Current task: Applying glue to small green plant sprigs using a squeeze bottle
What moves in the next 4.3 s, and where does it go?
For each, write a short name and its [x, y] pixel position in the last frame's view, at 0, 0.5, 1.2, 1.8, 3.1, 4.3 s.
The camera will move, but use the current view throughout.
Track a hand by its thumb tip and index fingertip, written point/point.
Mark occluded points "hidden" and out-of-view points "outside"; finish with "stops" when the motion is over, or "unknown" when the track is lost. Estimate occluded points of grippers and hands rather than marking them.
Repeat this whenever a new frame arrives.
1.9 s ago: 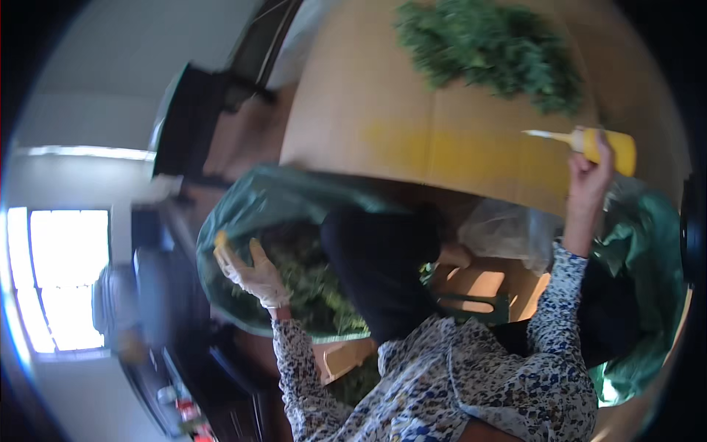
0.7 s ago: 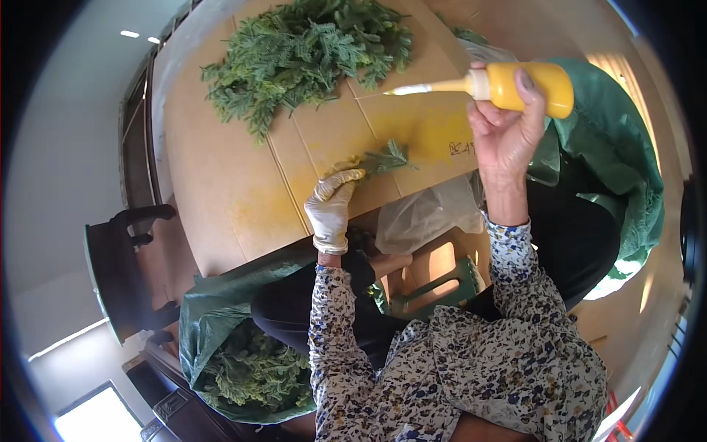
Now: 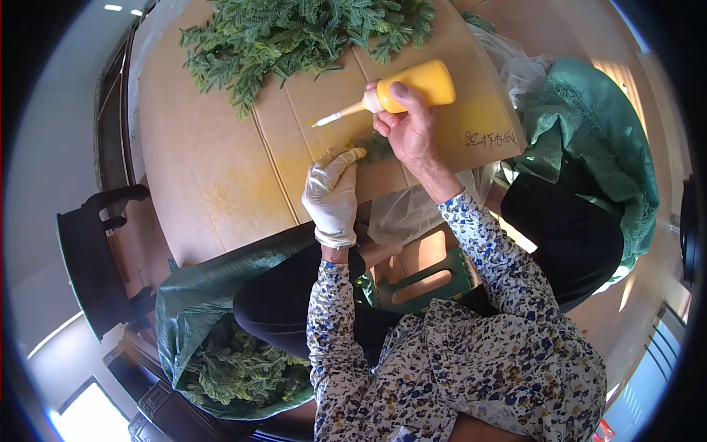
yellow squeeze glue bottle: [407, 90] [410, 89] [501, 122] [471, 127] [518, 122] [515, 96]
small green plant sprig: [373, 149] [371, 147] [391, 139] [389, 135] [389, 135] [200, 387]
left hand: [354, 164]/[356, 153] [370, 156]/[353, 140] [378, 153]/[356, 134] [379, 152]/[359, 133] [373, 153]/[353, 136] [216, 389]/[207, 394]
right hand: [396, 85]/[379, 87] [406, 86]/[386, 89] [495, 113]/[471, 105] [441, 123]/[436, 114] [494, 111]/[485, 109] [509, 80]/[486, 76]

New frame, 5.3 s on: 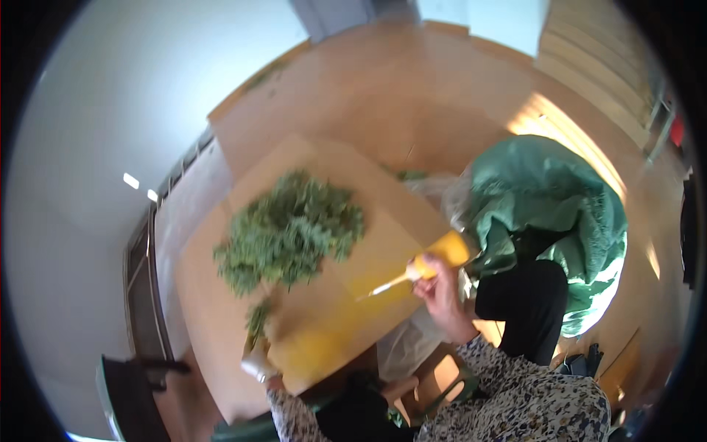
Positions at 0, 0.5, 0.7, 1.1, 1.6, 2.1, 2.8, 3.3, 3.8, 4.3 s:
yellow squeeze glue bottle: [440, 255] [469, 254] [473, 250] [402, 266] [373, 280] [408, 287] [408, 285] [419, 282] [415, 281] [430, 272]
small green plant sprig: hidden [243, 279] [357, 297] [366, 316] [354, 323] [364, 318] stops
left hand: [263, 339]/[254, 331] [238, 302]/[215, 281] [337, 315]/[332, 297] [351, 335]/[341, 324] [349, 340]/[340, 332] [362, 328]/[328, 319] stops
right hand: [428, 256]/[423, 260] [464, 251]/[453, 251] [470, 244]/[457, 246] [399, 263]/[388, 265] [365, 280]/[355, 285] [393, 288]/[389, 286] [390, 292]/[388, 290] [402, 286]/[400, 284] [395, 286]/[394, 285] [414, 274]/[414, 272]

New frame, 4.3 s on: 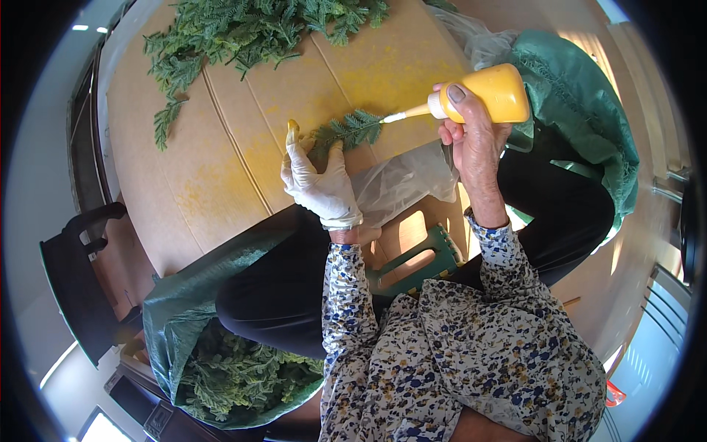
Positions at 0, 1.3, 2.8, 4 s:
yellow squeeze glue bottle: [481, 96] [526, 124] [438, 148] [455, 154]
clear plastic bag: [401, 186] [401, 186] [379, 170] [376, 167]
left hand: [336, 149]/[294, 127] [227, 401]/[218, 406] [368, 189]/[361, 178] [343, 185]/[340, 180]
right hand: [458, 88]/[452, 87] [546, 136]/[515, 88] [429, 136]/[431, 144] [454, 142]/[445, 147]

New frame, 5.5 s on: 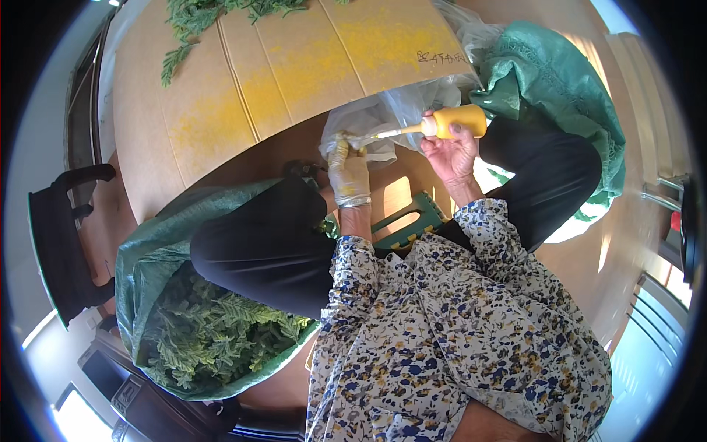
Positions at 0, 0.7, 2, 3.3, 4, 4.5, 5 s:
yellow squeeze glue bottle: [454, 123] [439, 128] [456, 120] [462, 122] [487, 106] [406, 20] [376, 33]
small green plant sprig: [175, 61] [175, 61] [175, 61] [180, 68] [288, 48] [332, 82] [324, 86]
clear plastic bag: [373, 122] [379, 120] [382, 120] [377, 139] stops
left hand: [339, 142]/[339, 135] [352, 144]/[349, 139] [356, 145]/[355, 139] [181, 95]/[177, 85] [277, 79]/[267, 54] [320, 105]/[306, 72] [285, 116]/[271, 102]
right hand: [454, 123]/[444, 112] [432, 114]/[430, 120] [458, 115]/[447, 113] [470, 121]/[450, 117] [508, 104]/[475, 87] [420, 10]/[395, 11] [374, 30]/[351, 34]

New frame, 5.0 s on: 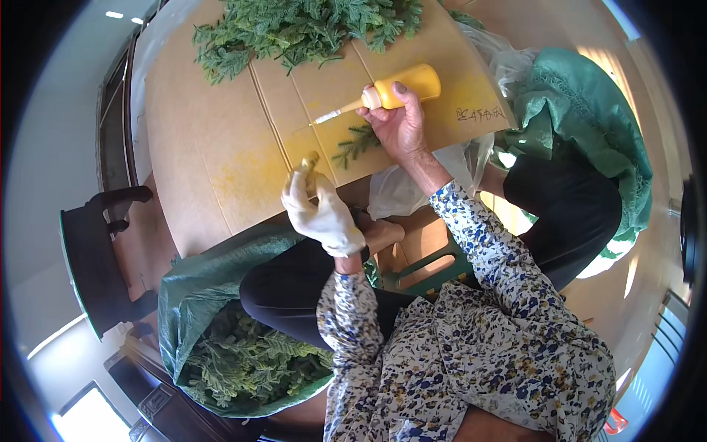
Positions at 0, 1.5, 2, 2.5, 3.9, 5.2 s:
yellow squeeze glue bottle: [400, 88] [388, 90] [388, 90] [430, 86] [454, 113] [458, 113]
left hand: [323, 172]/[309, 160] [357, 155]/[332, 145] [358, 155]/[346, 149] [356, 154]/[331, 146] stops
right hand: [398, 86]/[377, 89] [390, 89]/[375, 92] [384, 90]/[373, 95] [436, 84]/[417, 82] [425, 113]/[422, 109] [431, 116]/[433, 112]

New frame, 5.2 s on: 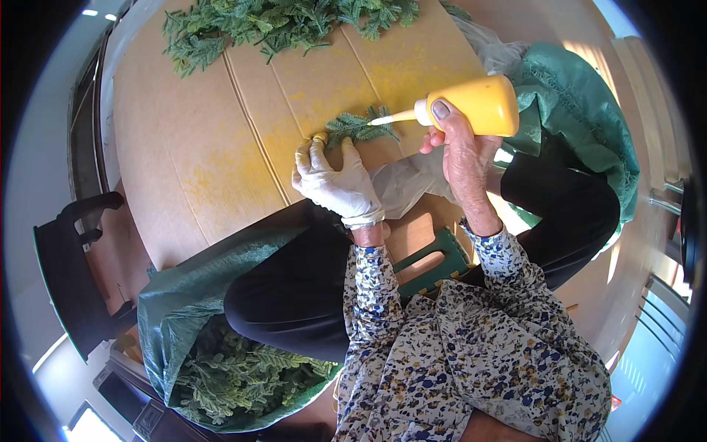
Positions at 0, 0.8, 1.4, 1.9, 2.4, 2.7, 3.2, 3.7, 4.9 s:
yellow squeeze glue bottle: [467, 108] [484, 117] [481, 116] [490, 120] [491, 125] [505, 134] [515, 133] [512, 130] [505, 121]
left hand: [345, 145]/[324, 139] [344, 145]/[324, 141] [342, 146]/[324, 140] [340, 145]/[323, 142] [338, 144]/[321, 143] [339, 145]/[319, 141] [370, 136]/[364, 111] [369, 141]/[353, 131] [373, 145]/[356, 131]
right hand: [438, 110]/[439, 105] [459, 115]/[454, 110] [450, 111]/[449, 106] [463, 126]/[454, 108] [466, 124]/[466, 119] [484, 126]/[482, 119] [496, 123]/[495, 120] [494, 123]/[491, 119] [484, 111]/[483, 113]

